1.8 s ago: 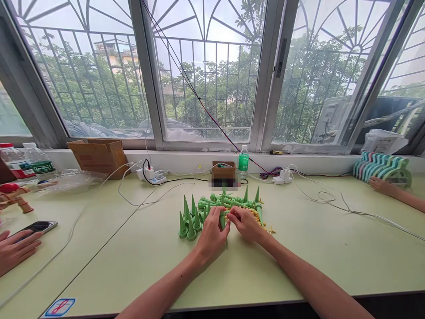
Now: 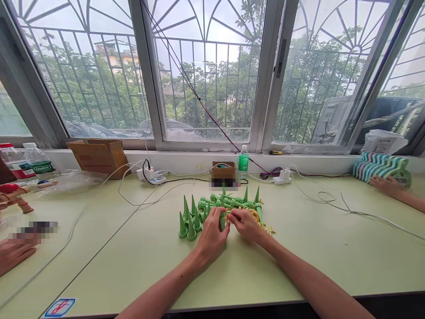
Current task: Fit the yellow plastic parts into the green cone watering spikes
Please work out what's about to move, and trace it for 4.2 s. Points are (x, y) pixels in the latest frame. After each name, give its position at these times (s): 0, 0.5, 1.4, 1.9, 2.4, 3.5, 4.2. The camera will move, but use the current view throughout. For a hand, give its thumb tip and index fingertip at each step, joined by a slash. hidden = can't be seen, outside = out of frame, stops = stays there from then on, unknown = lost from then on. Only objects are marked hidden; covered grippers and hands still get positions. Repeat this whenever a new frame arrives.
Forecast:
left hand: (227, 222)/(228, 213) (227, 221)/(228, 213) (231, 220)/(232, 217) (231, 218)/(229, 221) (231, 219)/(228, 223) stops
right hand: (228, 215)/(237, 224) (228, 214)/(237, 224) (231, 206)/(239, 222) (229, 210)/(236, 224) stops

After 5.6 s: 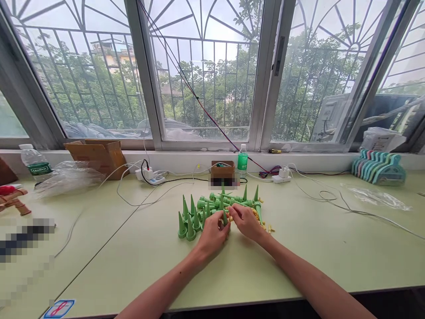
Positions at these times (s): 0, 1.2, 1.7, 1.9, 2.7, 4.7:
green cone watering spike: (225, 217) (226, 219) (244, 208) (264, 194) (266, 195) (261, 197)
small yellow plastic valve: (230, 218) hidden hidden hidden (262, 197) (258, 194)
left hand: (231, 223)/(229, 224) (231, 223)/(231, 216) (232, 221)/(230, 214) (231, 221)/(230, 216) (231, 221)/(231, 218) (230, 223)/(231, 221)
right hand: (229, 207)/(237, 218) (227, 214)/(236, 221) (245, 200)/(251, 210) (260, 190)/(264, 200) (267, 187)/(265, 191) (268, 186)/(256, 192)

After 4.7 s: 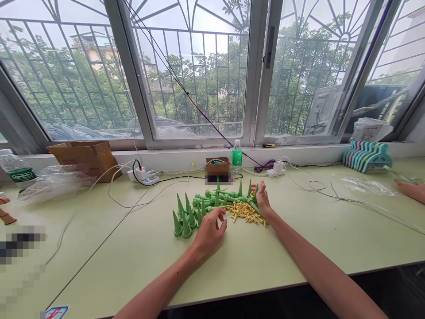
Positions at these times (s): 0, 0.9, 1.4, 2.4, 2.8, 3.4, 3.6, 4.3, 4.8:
small yellow plastic valve: (264, 222) (261, 231) (259, 237) (261, 237) (262, 238) (263, 235) hidden hidden hidden
left hand: (226, 220)/(226, 217) (227, 220)/(227, 218) (230, 223)/(231, 221) (255, 260)/(267, 242) (254, 259)/(265, 245) (260, 251)/(272, 242) (256, 245)/(265, 244) (241, 222)/(243, 228) (233, 219)/(236, 224)

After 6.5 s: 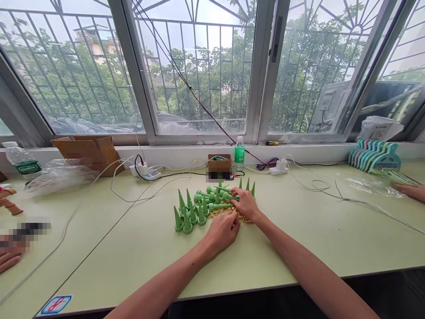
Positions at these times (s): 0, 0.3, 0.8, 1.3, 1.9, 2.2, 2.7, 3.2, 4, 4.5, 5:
green cone watering spike: (230, 197) (230, 197) (233, 193) (230, 197) (226, 204) (227, 205) (225, 207) (222, 210) (219, 208) (217, 203) hidden
left hand: (236, 222)/(236, 227) (236, 222)/(236, 226) (235, 222)/(236, 226) (225, 199)/(229, 209) (232, 202)/(230, 208) (232, 206)/(229, 210) (229, 210)/(226, 213) (228, 211)/(226, 212) (226, 199)/(226, 209) (222, 197)/(225, 201) (223, 201)/(224, 210)
right hand: (233, 200)/(229, 194) (233, 199)/(230, 195) (233, 192)/(233, 188) (236, 196)/(228, 193) (234, 202)/(223, 200) (235, 201)/(224, 202) (234, 198)/(227, 197) (231, 205)/(230, 207) (234, 218)/(235, 223) stops

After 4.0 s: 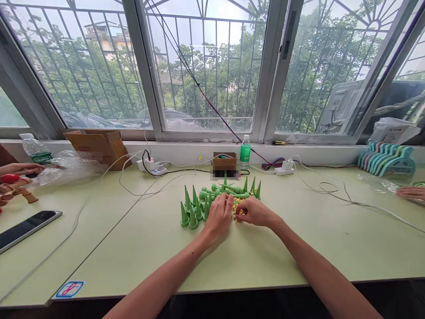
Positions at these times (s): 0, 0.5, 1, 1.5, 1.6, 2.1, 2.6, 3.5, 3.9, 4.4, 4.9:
small yellow plastic valve: (236, 219) (235, 218) (235, 218) (236, 210) (236, 208) (237, 198) (237, 200) (242, 193) (241, 194) (240, 194) (236, 197)
left hand: (232, 196)/(231, 207) (228, 195)/(231, 199) (228, 198)/(229, 208) (231, 201)/(232, 211) (231, 201)/(231, 210) (234, 201)/(234, 208) (238, 202)/(238, 207) (235, 205)/(234, 206) (232, 199)/(229, 208) (234, 203)/(229, 214) (232, 196)/(227, 208)
right hand: (238, 216)/(239, 220) (237, 219)/(238, 221) (237, 219)/(240, 222) (236, 218)/(240, 220) (236, 216)/(240, 218) (238, 196)/(240, 198) (239, 194)/(240, 198) (242, 190)/(244, 192) (241, 190)/(244, 192) (241, 191)/(242, 193) (237, 195)/(239, 199)

